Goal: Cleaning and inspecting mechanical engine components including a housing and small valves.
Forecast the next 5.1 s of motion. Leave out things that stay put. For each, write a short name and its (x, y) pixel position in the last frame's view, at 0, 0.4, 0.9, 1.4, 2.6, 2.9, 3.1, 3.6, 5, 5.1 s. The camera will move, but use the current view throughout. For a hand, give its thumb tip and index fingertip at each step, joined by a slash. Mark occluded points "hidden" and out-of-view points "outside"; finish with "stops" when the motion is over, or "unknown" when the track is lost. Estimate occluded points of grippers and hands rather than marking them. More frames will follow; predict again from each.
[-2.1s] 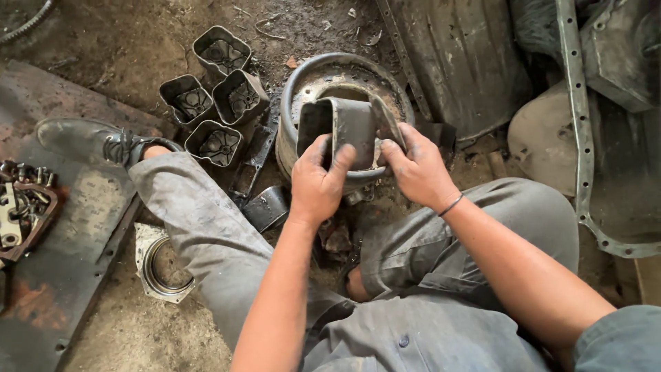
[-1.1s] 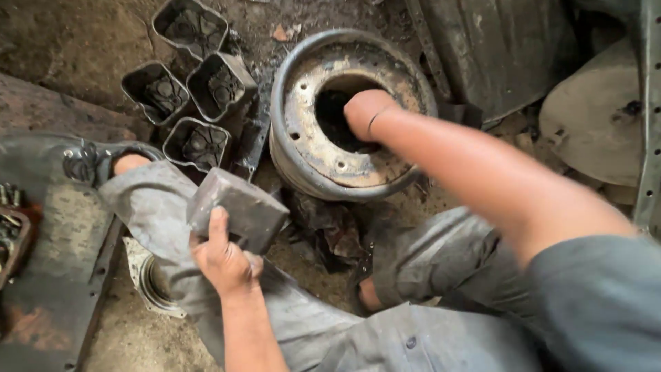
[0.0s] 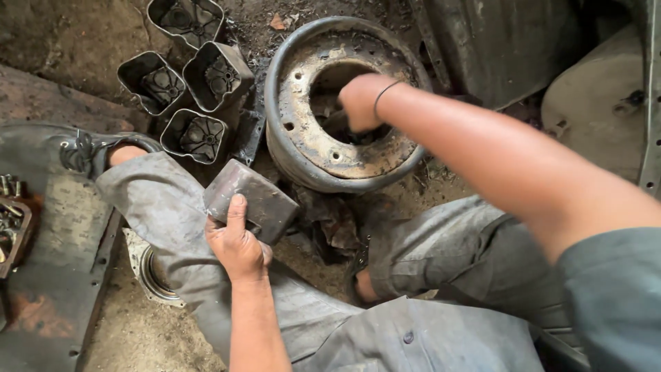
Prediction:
dark square metal valve cover: (252, 203) (261, 201) (256, 201) (254, 202) (312, 115) (326, 132) stops
flat metal scraper blade: hidden hidden (407, 40) (471, 25) (357, 87) (359, 97) (359, 103) (346, 119) (350, 120) (342, 137)
dirty green rag: hidden hidden (398, 77) (436, 87) hidden hidden hidden hidden hidden hidden
left hand: (239, 197)/(232, 183) (249, 193)/(243, 177) (243, 195)/(237, 179) (246, 196)/(240, 181) (316, 132)/(326, 126) (304, 142)/(311, 142) (311, 146)/(305, 143) (360, 168)/(298, 122) (360, 169)/(300, 121) (360, 170)/(304, 121)
right hand: (358, 122)/(362, 118) (348, 138)/(346, 136) (430, 79)/(430, 56) (471, 73)/(475, 45) (373, 107)/(373, 93) (369, 109)/(378, 89) (365, 118)/(375, 91) (354, 129)/(360, 100) (349, 137)/(355, 115) (345, 143)/(350, 117)

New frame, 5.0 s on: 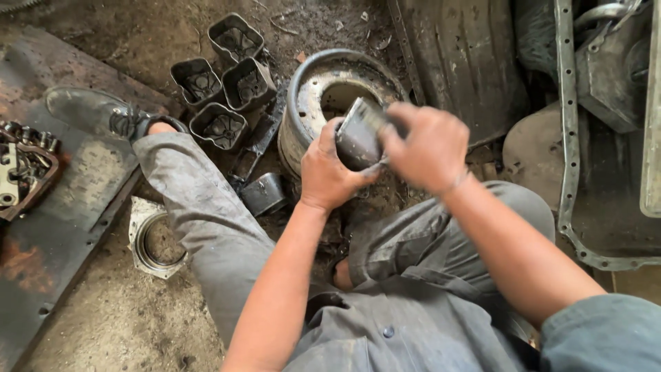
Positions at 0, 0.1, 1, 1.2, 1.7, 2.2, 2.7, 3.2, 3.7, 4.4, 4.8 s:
dark square metal valve cover: (360, 134) (361, 133) (364, 136) (363, 133) (365, 132) (364, 132) (368, 149) (368, 131) (364, 133) (363, 135) (363, 129)
flat metal scraper blade: (382, 121) (374, 133) (393, 138) (404, 123) (396, 115) (383, 124) (392, 121) (408, 112) (399, 119) (387, 131) (400, 108)
left hand: (382, 164)/(342, 116) (382, 165)/(345, 118) (384, 167)/(346, 118) (384, 167)/(346, 119) (385, 167)/(351, 120) (384, 170)/(354, 124) (379, 157)/(360, 132) (354, 146)/(358, 140) (382, 166)/(340, 125) (380, 166)/(343, 130) (380, 164)/(342, 131)
right hand: (379, 134)/(386, 118) (376, 136)/(382, 119) (396, 146)/(403, 127) (397, 143)/(406, 126) (391, 134)/(399, 116) (386, 128)/(396, 112) (395, 126)/(388, 129) (408, 125)/(419, 109) (400, 133)/(407, 113) (390, 139)/(396, 123) (394, 128)/(400, 109)

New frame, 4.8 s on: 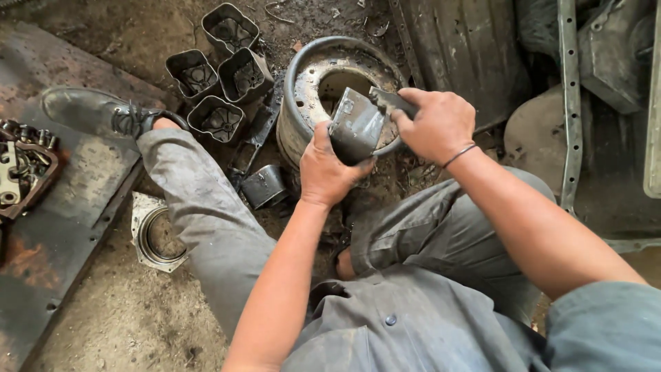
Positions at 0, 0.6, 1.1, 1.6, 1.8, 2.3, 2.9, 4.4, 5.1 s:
dark square metal valve cover: (356, 126) (357, 131) (355, 130) (356, 127) (358, 124) (359, 122) (344, 117) stops
flat metal scraper blade: (393, 103) (378, 108) (391, 112) (391, 119) (387, 133) (387, 141) (393, 129) (380, 128) (376, 125)
left hand: (374, 161)/(335, 129) (376, 164)/(336, 130) (375, 163)/(335, 128) (375, 160)/(335, 126) (375, 159)/(336, 124) (376, 157)/(335, 123) (373, 146)/(357, 136) (372, 146)/(361, 141) (374, 147)/(365, 139)
right hand: (387, 124)/(393, 104) (382, 121)/(387, 102) (388, 132)/(393, 113) (388, 135)/(394, 114) (392, 137)/(398, 116) (391, 142)/(397, 120) (393, 147)/(398, 118) (377, 139)/(382, 117) (388, 140)/(378, 112)

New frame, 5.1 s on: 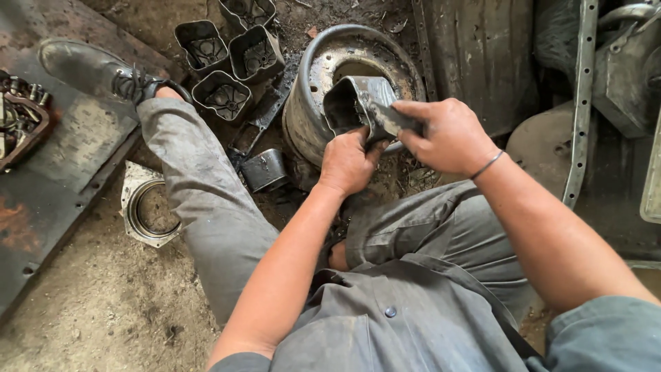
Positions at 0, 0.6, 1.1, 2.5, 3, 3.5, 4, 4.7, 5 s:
dark square metal valve cover: (359, 107) (360, 103) (371, 114) (371, 109) (368, 108) (363, 109) stops
flat metal scraper blade: (393, 119) (397, 127) (415, 143) (403, 133) (398, 117) (398, 110) (389, 119) (396, 118) (387, 121)
left hand: (386, 142)/(377, 133) (381, 142)/(376, 133) (393, 142)/(384, 132) (369, 144)/(371, 110) (369, 144)/(382, 109) (366, 145)/(378, 109) (367, 141)/(378, 104) (362, 140)/(375, 107) (361, 134)/(371, 99)
right hand: (403, 135)/(397, 107) (408, 142)/(398, 116) (412, 142)/(409, 114) (402, 145)/(406, 111) (402, 136)/(407, 98) (403, 129)/(406, 89) (396, 136)/(396, 98) (396, 139)/(404, 99) (393, 140)/(401, 100)

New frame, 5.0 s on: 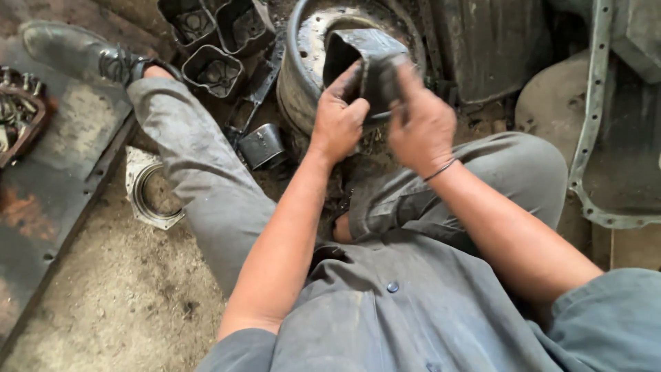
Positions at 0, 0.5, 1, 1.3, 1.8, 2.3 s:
dark square metal valve cover: (364, 68) (367, 79) (366, 81) (361, 84) (361, 85) (359, 80)
flat metal scraper blade: (390, 81) (393, 83) (387, 83) (389, 82) (374, 99) (369, 91)
left hand: (363, 100)/(371, 60) (356, 79)/(373, 62) (339, 65)/(369, 62) (343, 70)/(372, 73) (337, 68)/(373, 77) (333, 64)/(369, 68)
right hand: (399, 103)/(403, 55) (402, 109)/(395, 62) (402, 104)/(385, 58) (402, 101)/(387, 53) (394, 119)/(371, 79) (393, 114)/(368, 76)

